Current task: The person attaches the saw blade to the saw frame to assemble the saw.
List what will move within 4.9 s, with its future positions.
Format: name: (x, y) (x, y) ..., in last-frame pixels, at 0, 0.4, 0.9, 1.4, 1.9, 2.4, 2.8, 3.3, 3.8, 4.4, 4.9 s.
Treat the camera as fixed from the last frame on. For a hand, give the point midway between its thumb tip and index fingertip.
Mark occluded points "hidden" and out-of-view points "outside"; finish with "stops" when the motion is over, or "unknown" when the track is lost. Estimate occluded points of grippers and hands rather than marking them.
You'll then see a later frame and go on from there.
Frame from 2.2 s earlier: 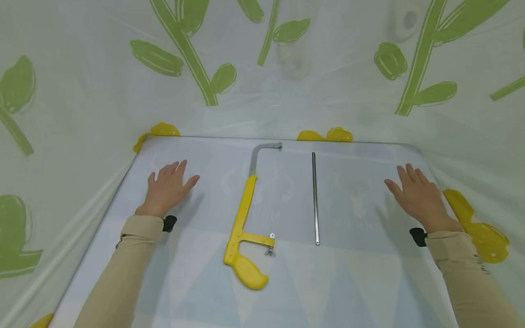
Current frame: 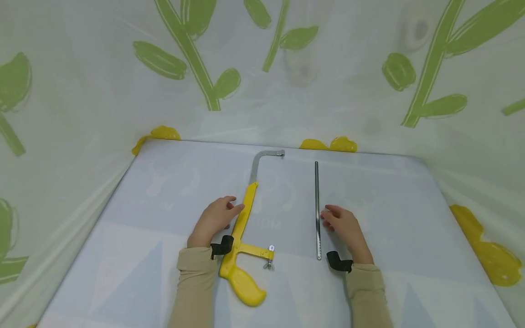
thin metal saw blade: (317, 210) (317, 210) (319, 209) (311, 203) (310, 205) (312, 204) (305, 211) (303, 211) (304, 206) (316, 192) (302, 203)
left hand: (238, 203) (243, 209) (245, 212) stops
right hand: (323, 210) (317, 219) (322, 219) (322, 220) (324, 223) (324, 223) (322, 225) (320, 225) (317, 220) (314, 203) (299, 208)

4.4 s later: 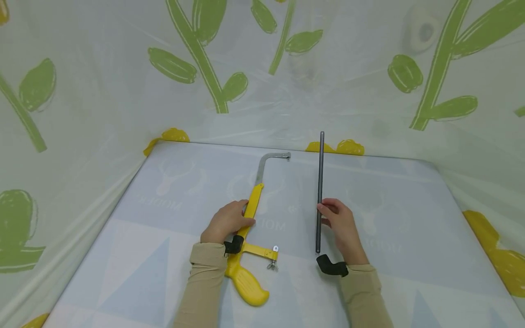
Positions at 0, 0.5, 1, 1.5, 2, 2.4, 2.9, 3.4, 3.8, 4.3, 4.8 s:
thin metal saw blade: (320, 192) (306, 203) (293, 205) (291, 203) (291, 202) (290, 201) (290, 201) (286, 199) stops
right hand: (318, 204) (303, 209) (291, 210) (289, 206) (289, 206) (288, 206) (288, 205) (285, 205) stops

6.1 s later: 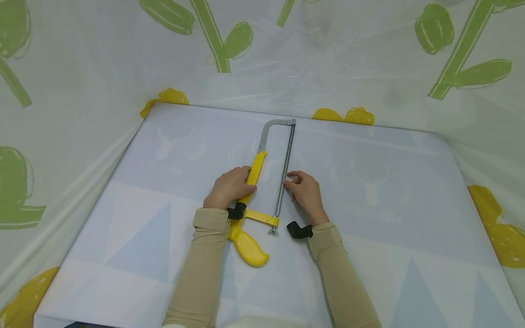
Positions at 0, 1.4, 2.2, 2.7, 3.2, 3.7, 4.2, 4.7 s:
right hand: (283, 179) (284, 176) (284, 205) (281, 225) (281, 233) (279, 238) (278, 241) (277, 242)

